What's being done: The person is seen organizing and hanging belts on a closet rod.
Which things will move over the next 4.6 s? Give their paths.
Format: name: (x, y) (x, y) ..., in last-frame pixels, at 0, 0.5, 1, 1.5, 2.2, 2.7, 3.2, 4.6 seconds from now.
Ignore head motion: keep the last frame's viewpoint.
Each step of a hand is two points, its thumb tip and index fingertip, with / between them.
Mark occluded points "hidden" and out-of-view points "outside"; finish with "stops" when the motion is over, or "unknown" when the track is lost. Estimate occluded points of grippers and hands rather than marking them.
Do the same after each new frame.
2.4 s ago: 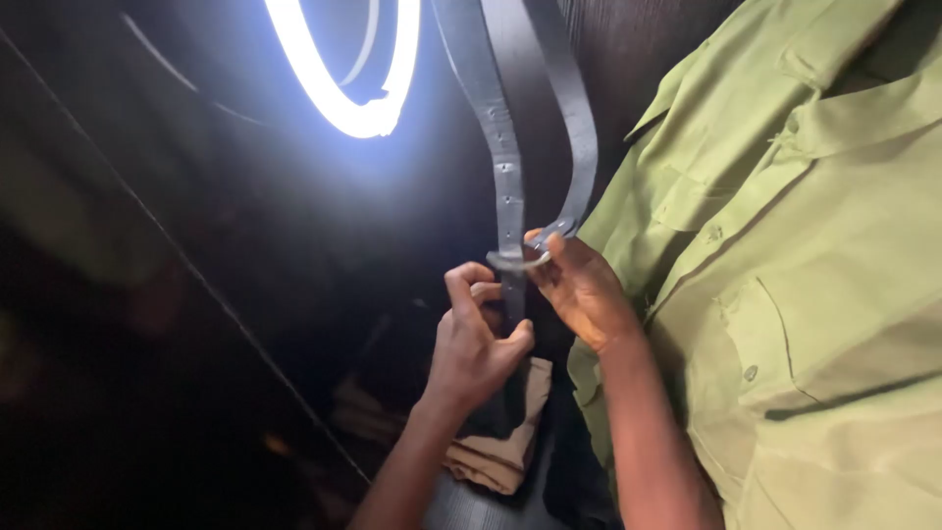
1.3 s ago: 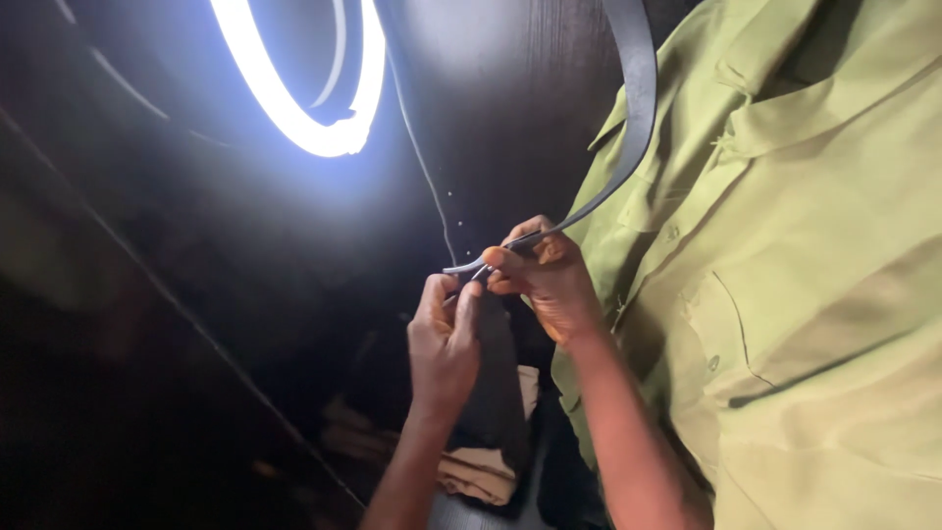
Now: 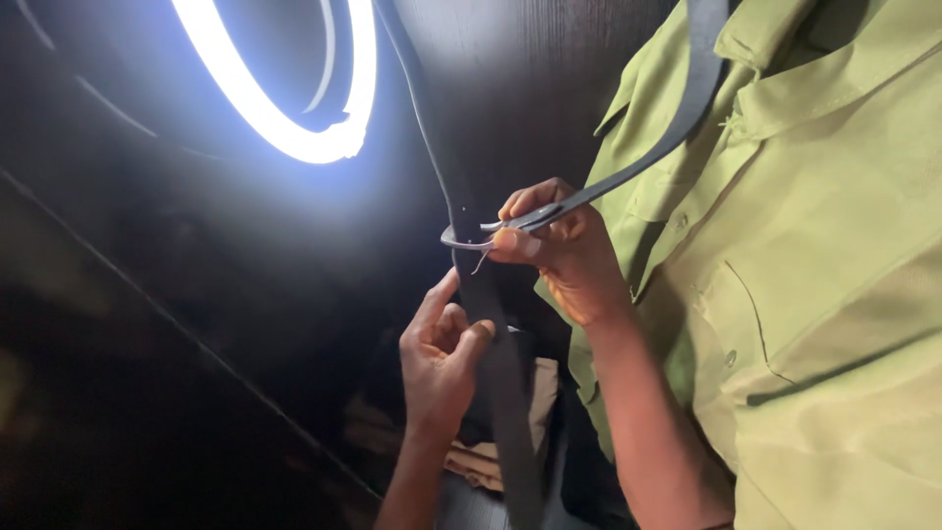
plain black belt: (464, 206) (448, 201) (459, 187) (479, 186) (473, 203) (484, 181) (446, 175) (580, 147)
left hand: (485, 326)/(458, 266) (466, 302)/(453, 247) (470, 282)/(414, 247) (492, 264)/(479, 214) (513, 298)/(496, 274) (521, 276)/(525, 246) (491, 269)/(479, 264) (599, 258)/(511, 173)
right hand: (502, 241)/(520, 212) (488, 264)/(508, 232) (500, 223)/(472, 226) (526, 250)/(514, 246) (537, 244)/(526, 244) (490, 255)/(523, 190) (434, 160)/(476, 73) (572, 166)/(619, 111)

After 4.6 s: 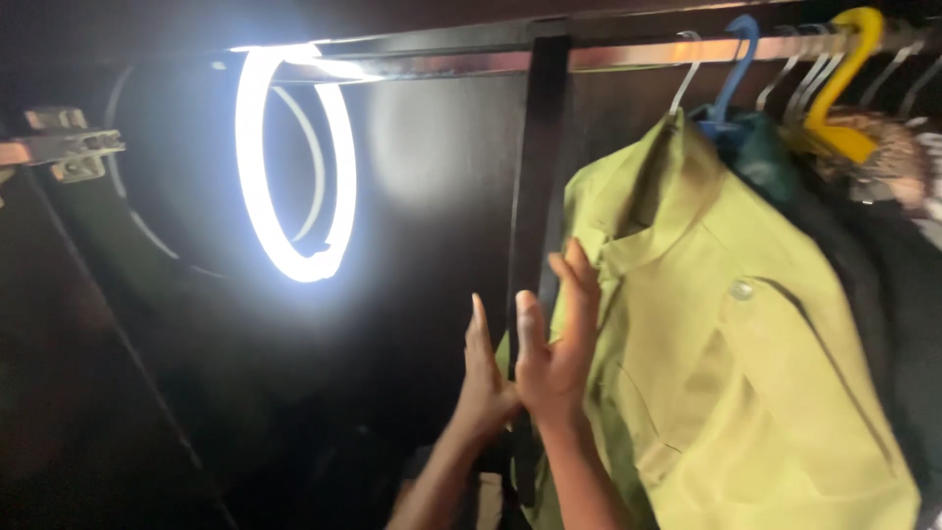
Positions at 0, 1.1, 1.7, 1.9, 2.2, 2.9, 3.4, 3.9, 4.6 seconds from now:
plain black belt: (527, 280) (640, 253) (576, 374) (576, 374) hidden hidden hidden hidden hidden
left hand: (548, 373)/(470, 299) (647, 126)/(605, 114) (395, 457)/(333, 424) outside outside unknown
right hand: (524, 296)/(557, 257) (606, 323)/(610, 292) (404, 428)/(394, 398) outside/(313, 497) outside unknown

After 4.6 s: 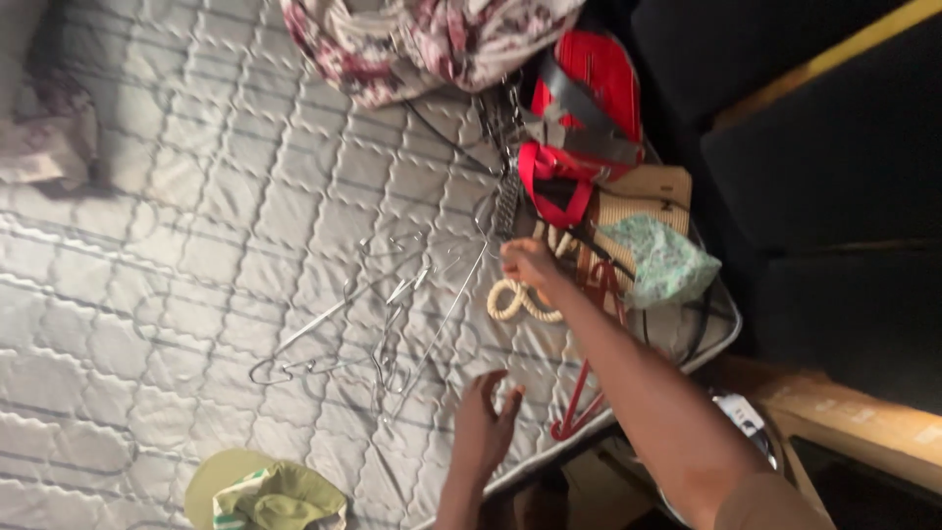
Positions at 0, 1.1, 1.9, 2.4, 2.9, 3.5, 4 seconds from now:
studded belt with skull buckle: (508, 191) (519, 198) (493, 326) outside hidden hidden hidden
bunch of wire hangers: (386, 321) (326, 429) (326, 429) (326, 429) (326, 429) (326, 429) hidden
left hand: (518, 389)/(502, 374) (466, 423)/(454, 411) (490, 374)/(470, 360) (654, 504)/(643, 504) unknown
right hand: (506, 244)/(504, 242) (502, 228)/(523, 217) (515, 423)/(509, 434) outside outside outside unknown

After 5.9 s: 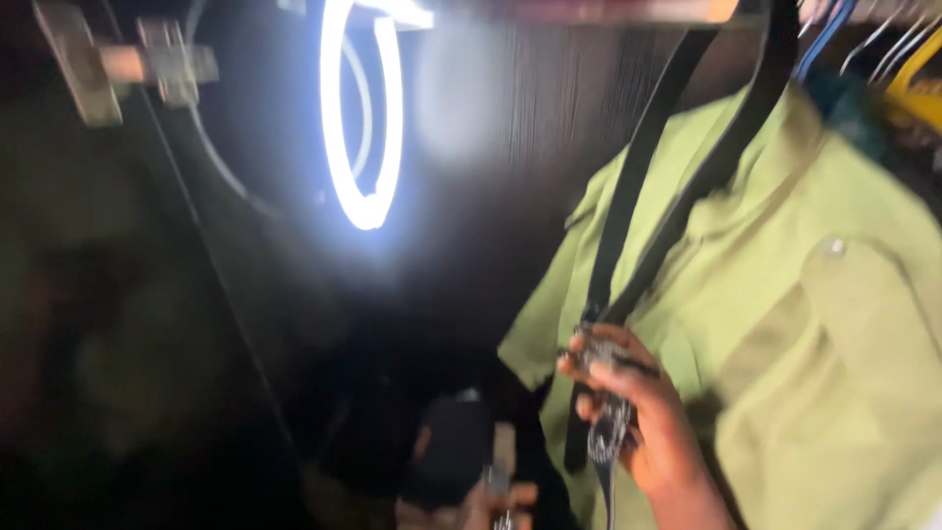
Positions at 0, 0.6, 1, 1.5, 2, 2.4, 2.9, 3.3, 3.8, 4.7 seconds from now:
studded belt with skull buckle: (603, 449) (557, 477) outside (541, 516) (509, 452) (525, 396) (530, 331) (500, 298) (480, 271) (510, 228)
right hand: (606, 366)/(594, 331) (577, 392)/(528, 378) (553, 495)/(517, 483) (566, 521)/(546, 507) (548, 485)/(567, 448) (594, 362)/(620, 350) (598, 249)/(610, 235) (598, 171)/(629, 178) (617, 124)/(614, 132) (543, 11)/outside

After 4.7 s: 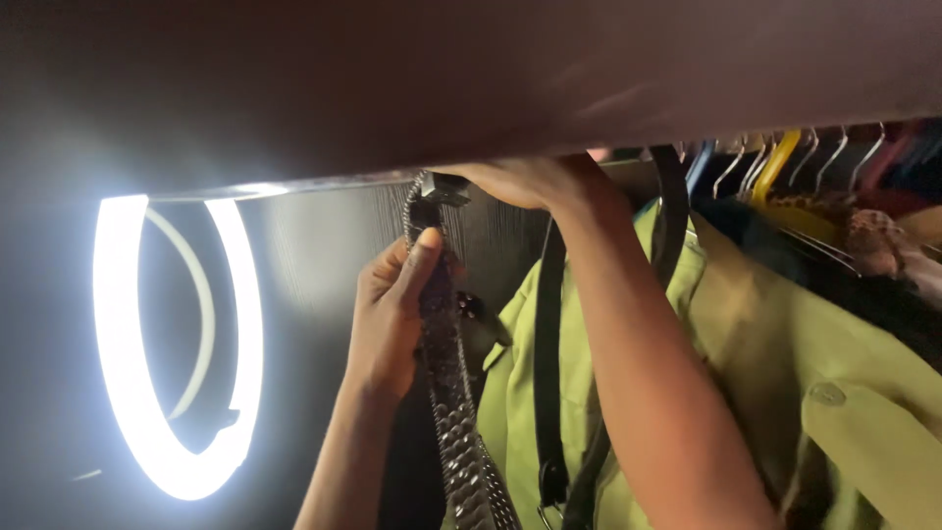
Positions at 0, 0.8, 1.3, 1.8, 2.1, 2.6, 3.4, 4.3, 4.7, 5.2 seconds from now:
studded belt with skull buckle: (456, 420) (396, 409) (422, 361) (430, 367) (413, 410) (398, 461) (449, 446) (463, 453) (456, 454) (452, 447)
left hand: (438, 240)/(454, 272) (383, 199)/(413, 225) (401, 427)/(422, 445) outside outside outside outside outside outside outside
right hand: (434, 154)/(468, 118) (416, 232)/(415, 198) (446, 330)/(438, 318) (464, 446)/(461, 439) (477, 492)/(479, 486) outside outside outside outside outside

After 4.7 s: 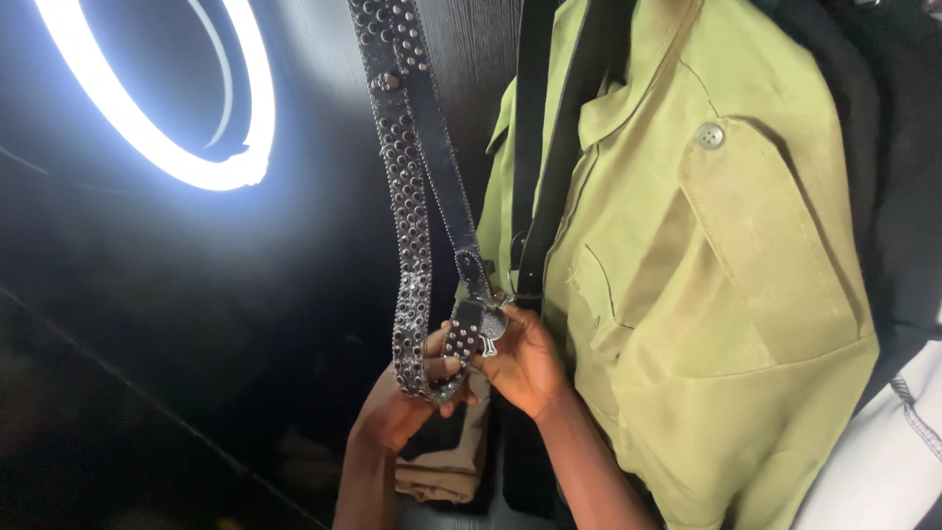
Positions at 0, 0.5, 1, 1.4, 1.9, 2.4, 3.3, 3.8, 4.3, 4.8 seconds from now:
studded belt with skull buckle: (408, 191) (412, 190) (405, 192) (416, 188) (421, 186) (427, 185) (428, 182) (415, 186) (398, 184) (399, 184)
left hand: (455, 361)/(472, 330) (445, 328)/(452, 343) (467, 345)/(467, 344) (470, 346)/(469, 332) (464, 317)/(467, 317) (454, 308)/(451, 284) (485, 298)/(468, 280) (426, 278)/(460, 269) (436, 282)/(445, 272) (447, 293)/(456, 281)
right hand: (508, 306)/(476, 298) (489, 320)/(476, 293) (487, 326)/(477, 294) (488, 328)/(480, 294) (481, 335)/(484, 303) (504, 330)/(512, 279) (502, 317)/(492, 301) (495, 308)/(504, 300) (453, 350)/(505, 298) (473, 330)/(474, 305)

